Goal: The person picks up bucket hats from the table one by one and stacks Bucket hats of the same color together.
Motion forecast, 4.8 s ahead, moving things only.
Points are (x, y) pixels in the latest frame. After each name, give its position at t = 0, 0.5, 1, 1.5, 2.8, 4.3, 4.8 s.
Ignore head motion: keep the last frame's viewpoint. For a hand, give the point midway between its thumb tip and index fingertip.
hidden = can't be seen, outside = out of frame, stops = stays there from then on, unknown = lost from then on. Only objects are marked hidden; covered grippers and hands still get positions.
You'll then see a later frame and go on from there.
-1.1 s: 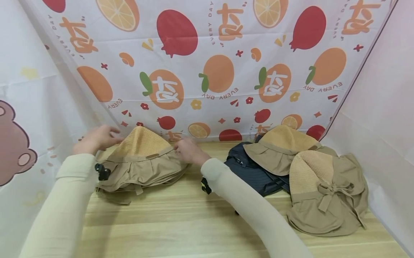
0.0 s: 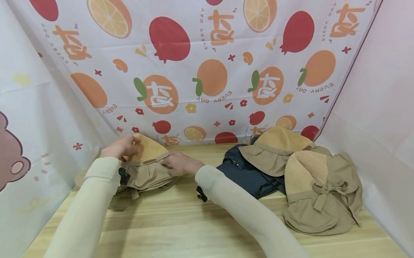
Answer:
khaki bucket hat with straw crown and leather tag: (144, 161) (132, 166) stops
khaki bucket hat with straw crown and bow: (320, 191) (320, 191) (320, 191) (320, 191) (320, 193) (265, 172) (238, 176)
left hand: (127, 146) (137, 145) (168, 170) (186, 188) (186, 207) (191, 181) (189, 179)
right hand: (152, 167) (166, 167) (217, 158) (281, 154) (320, 163) (281, 149) (261, 155)

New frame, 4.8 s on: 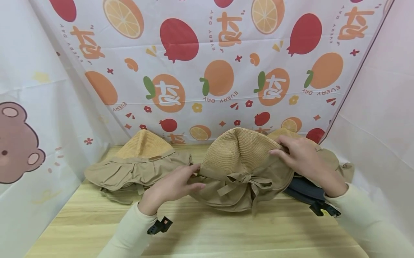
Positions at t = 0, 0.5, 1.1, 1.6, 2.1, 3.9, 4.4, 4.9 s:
khaki bucket hat with straw crown and bow: (242, 171) (230, 170) (217, 175) (195, 171) (174, 168) (139, 156) (140, 157) (143, 158)
left hand: (194, 175) (185, 174) (174, 170) (145, 171) (119, 165) unknown
right hand: (265, 154) (258, 159) (256, 177) (238, 172) (221, 164) (177, 144) (177, 145) (172, 150)

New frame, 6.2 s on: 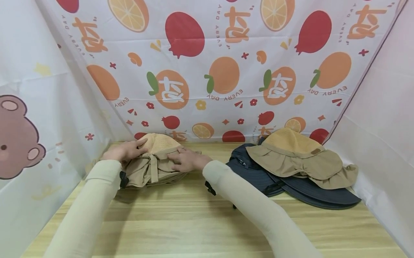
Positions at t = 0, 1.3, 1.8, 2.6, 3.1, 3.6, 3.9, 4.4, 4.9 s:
khaki bucket hat with straw crown and leather tag: (295, 153) (295, 153) (295, 153) (295, 152) (295, 152) (295, 148) (295, 144) (287, 152) (258, 166)
left hand: (135, 144) (160, 149) (184, 174) (190, 186) (188, 185) (185, 184) (184, 184) (186, 180) (189, 164)
right hand: (157, 161) (214, 146) (281, 136) unknown

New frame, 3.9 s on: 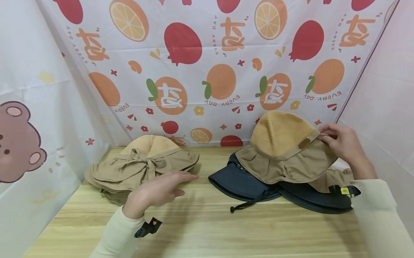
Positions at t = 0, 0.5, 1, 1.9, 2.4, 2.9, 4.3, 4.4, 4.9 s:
khaki bucket hat with straw crown and leather tag: (285, 147) (274, 154) (245, 167) (228, 171) (222, 176) (218, 178) (182, 172) (175, 169) (150, 154)
left hand: (181, 187) (183, 183) (186, 168) (168, 175) (163, 177) (156, 176) (117, 164) (110, 160) (84, 142)
right hand: (309, 135) (298, 138) (275, 148) (268, 162) (262, 173) (257, 175) (226, 160) (220, 155) (193, 140)

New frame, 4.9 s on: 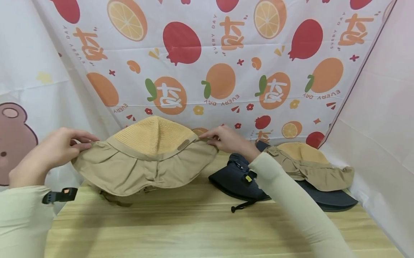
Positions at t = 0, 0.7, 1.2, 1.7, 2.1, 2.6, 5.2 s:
left hand: (83, 143) (78, 147) (83, 153) (115, 143) (138, 143) (138, 144) (184, 202)
right hand: (193, 140) (179, 141) (178, 145) (161, 152) (149, 163) (150, 164) (318, 165)

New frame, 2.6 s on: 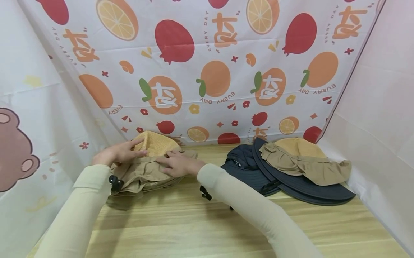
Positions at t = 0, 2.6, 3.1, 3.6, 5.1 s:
khaki ruffled bucket hat with straw crown: (302, 160) (302, 160) (301, 160) (300, 160) (266, 157)
left hand: (133, 145) (181, 202) (177, 202) (176, 204) (185, 189)
right hand: (146, 165) (315, 161) unknown

